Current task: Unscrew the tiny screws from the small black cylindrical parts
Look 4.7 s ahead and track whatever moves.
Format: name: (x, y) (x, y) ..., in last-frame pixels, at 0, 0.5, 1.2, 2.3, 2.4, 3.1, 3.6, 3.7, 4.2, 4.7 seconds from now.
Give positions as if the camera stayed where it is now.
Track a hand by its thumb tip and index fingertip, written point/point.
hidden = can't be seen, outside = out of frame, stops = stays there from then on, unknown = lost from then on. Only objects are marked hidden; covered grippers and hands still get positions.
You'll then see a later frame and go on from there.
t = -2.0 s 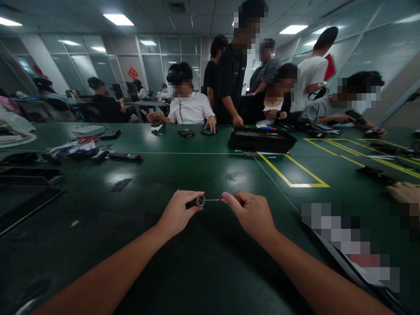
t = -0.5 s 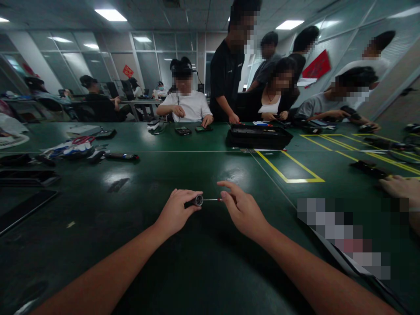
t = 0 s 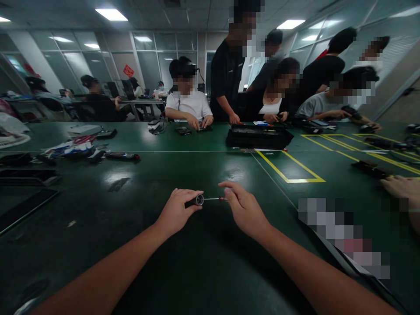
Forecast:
small red-handled screwdriver: (220, 199) (221, 195) (224, 191) (219, 195) (218, 195) (220, 196) (220, 195) stops
right hand: (226, 190)/(218, 187) (226, 187)/(219, 192) (233, 180)/(229, 186) (220, 188)/(225, 203) (219, 189)/(223, 200) (223, 192)/(217, 185) (225, 190)/(221, 185) (224, 190)/(221, 188) (229, 182)/(227, 189) (225, 185)/(222, 190)

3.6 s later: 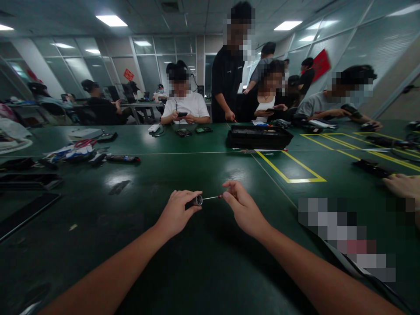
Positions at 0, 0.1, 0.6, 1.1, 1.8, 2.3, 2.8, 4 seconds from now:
left hand: (198, 206)/(203, 193) (198, 206)/(203, 193) (197, 206)/(202, 192) (198, 206)/(203, 192) (197, 205)/(204, 191) (198, 206)/(203, 192) (201, 206)/(204, 192) (200, 211)/(203, 206)
right hand: (225, 192)/(221, 187) (223, 191)/(221, 190) (229, 183)/(226, 190) (224, 186)/(222, 192) (225, 186)/(222, 191) (224, 186)/(221, 193) (230, 184)/(228, 191) (228, 186)/(227, 189)

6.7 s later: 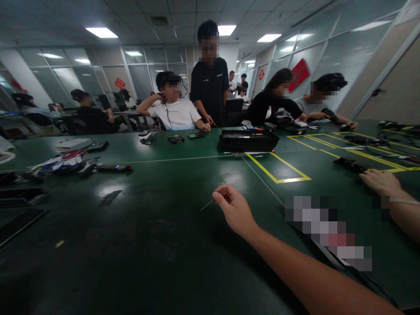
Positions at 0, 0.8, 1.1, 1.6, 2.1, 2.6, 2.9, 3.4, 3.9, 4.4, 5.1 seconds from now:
small black cylindrical part with silver rim: hidden hidden hidden (136, 193) (197, 204) (191, 199) (192, 200) (191, 201) stops
right hand: (214, 193)/(214, 195) (214, 193)/(214, 196) (214, 193)/(214, 195) (216, 191)/(217, 192) (214, 194)/(216, 200) (216, 193)/(213, 191) (215, 195)/(212, 192) (213, 191)/(222, 211) (213, 198)/(211, 196) (216, 197)/(212, 189) (215, 192)/(213, 200)

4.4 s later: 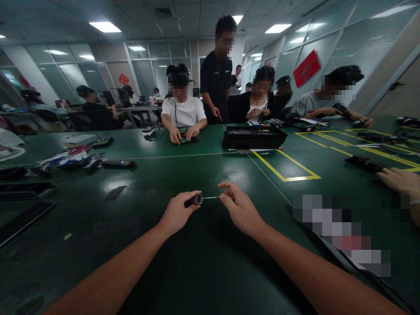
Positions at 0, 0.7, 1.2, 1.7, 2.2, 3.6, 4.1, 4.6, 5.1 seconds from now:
small red-handled screwdriver: (218, 197) (218, 197) (222, 191) (223, 191) (221, 191) (219, 194) (221, 193) stops
right hand: (221, 194)/(216, 186) (220, 189)/(217, 198) (229, 181)/(225, 187) (228, 182)/(225, 186) (223, 184)/(223, 192) (224, 187)/(220, 181) (225, 186)/(225, 184) (229, 181)/(228, 185) (225, 183)/(223, 188)

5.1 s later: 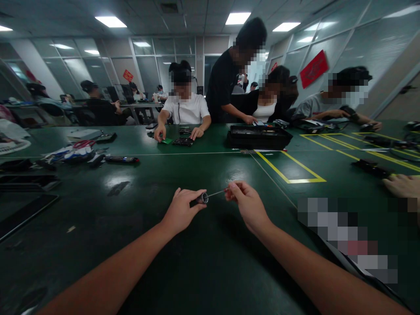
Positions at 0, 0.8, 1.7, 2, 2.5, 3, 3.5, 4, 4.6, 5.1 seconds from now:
right hand: (230, 182)/(227, 187) (223, 189)/(224, 195) (227, 186)/(221, 188) (224, 187)/(220, 190) (228, 185)/(222, 192) (228, 185)/(224, 193) (231, 182)/(229, 188) (230, 182)/(227, 186) (223, 187)/(224, 195) (226, 188)/(221, 184)

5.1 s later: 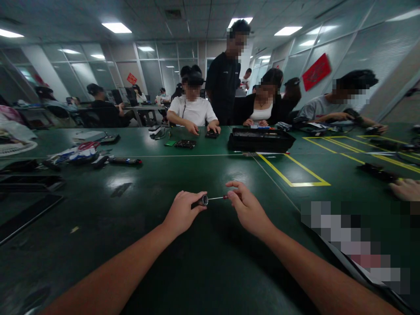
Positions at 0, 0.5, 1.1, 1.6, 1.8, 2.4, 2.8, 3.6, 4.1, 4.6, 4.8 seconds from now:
right hand: (229, 191)/(224, 186) (233, 185)/(232, 188) (233, 184)/(231, 189) (230, 185)/(236, 204) (232, 183)/(237, 203) (232, 182)/(239, 205) (231, 183)/(238, 207) (224, 191)/(232, 211) (218, 202)/(236, 219) (225, 189)/(232, 208) (224, 191)/(228, 205)

